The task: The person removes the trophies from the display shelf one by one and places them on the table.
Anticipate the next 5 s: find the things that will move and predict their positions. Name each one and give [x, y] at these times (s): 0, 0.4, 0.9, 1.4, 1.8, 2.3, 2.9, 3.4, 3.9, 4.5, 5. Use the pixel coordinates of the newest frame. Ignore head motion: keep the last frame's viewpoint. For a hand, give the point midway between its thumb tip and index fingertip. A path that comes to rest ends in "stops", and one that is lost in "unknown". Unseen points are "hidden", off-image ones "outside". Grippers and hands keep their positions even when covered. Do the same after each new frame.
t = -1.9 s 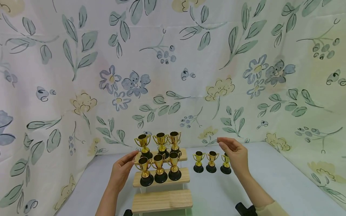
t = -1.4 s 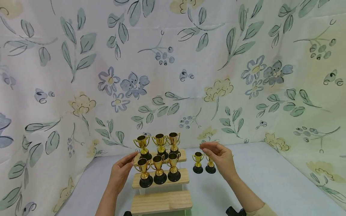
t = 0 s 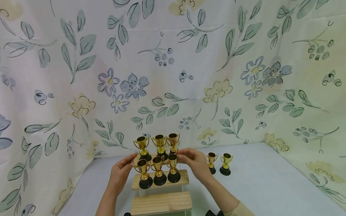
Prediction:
small gold trophy with black base: [173, 168] [173, 168] [174, 169] [180, 168] [185, 165] [193, 163] [197, 166] [199, 170] [200, 172] stops
right hand: [177, 156] [177, 157] [178, 158] [184, 157] [190, 154] [199, 153] [202, 156] [204, 160] [204, 162] [204, 165] [204, 165]

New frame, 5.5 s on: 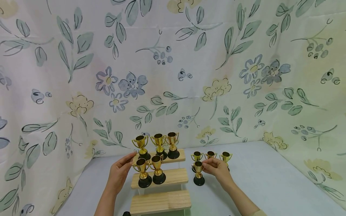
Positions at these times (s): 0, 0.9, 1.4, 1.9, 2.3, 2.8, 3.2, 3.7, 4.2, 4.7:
right hand: [203, 165] [203, 165] [205, 162] [206, 158] [206, 156] [206, 154] [202, 152] [189, 154] [173, 158] [164, 156]

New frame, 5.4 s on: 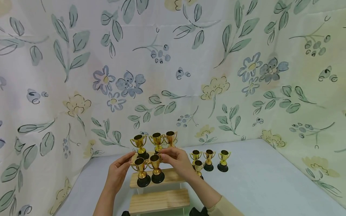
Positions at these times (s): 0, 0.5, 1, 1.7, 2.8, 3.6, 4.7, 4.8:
small gold trophy with black base: [156, 169] [156, 169] [158, 169] [165, 167] [181, 165] [199, 160] [214, 158] [214, 159]
right hand: [159, 155] [159, 156] [161, 157] [169, 155] [186, 153] [206, 149] [221, 149] [221, 150]

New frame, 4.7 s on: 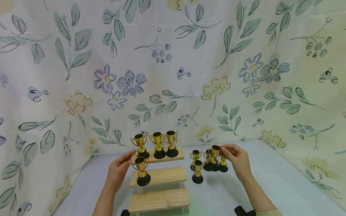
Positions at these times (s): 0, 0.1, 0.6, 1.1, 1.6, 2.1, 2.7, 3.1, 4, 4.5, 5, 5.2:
small gold trophy with black base: [214, 158] [214, 159] [213, 164] [211, 166] [211, 168] stops
right hand: [222, 149] [222, 150] [219, 154] [217, 157] [217, 160] [217, 161] [217, 161] [218, 161] [221, 153] [209, 149] [182, 153] [171, 156]

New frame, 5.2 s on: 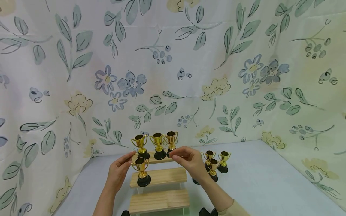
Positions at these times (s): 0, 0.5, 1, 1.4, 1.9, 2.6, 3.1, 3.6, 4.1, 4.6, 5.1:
small gold trophy with black base: [142, 172] [142, 172] [142, 172] [142, 172] [145, 171] [162, 172] [175, 169] [184, 167] [195, 164] [211, 157] [223, 158]
right hand: [172, 157] [152, 160] [146, 160] [145, 162] [148, 161] [166, 161] [179, 159] [189, 157] [202, 154] [219, 148] [231, 149]

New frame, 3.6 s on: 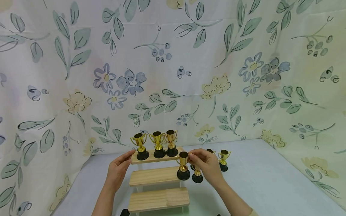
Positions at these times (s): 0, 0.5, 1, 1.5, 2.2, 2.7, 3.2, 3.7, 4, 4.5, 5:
small gold trophy with black base: [183, 166] [195, 163] [211, 156] [223, 157] [230, 158] [229, 163] [228, 166] [228, 168] stops
right hand: [189, 156] [201, 153] [219, 147] [231, 148] [238, 151] [236, 156] [234, 159] [234, 161] stops

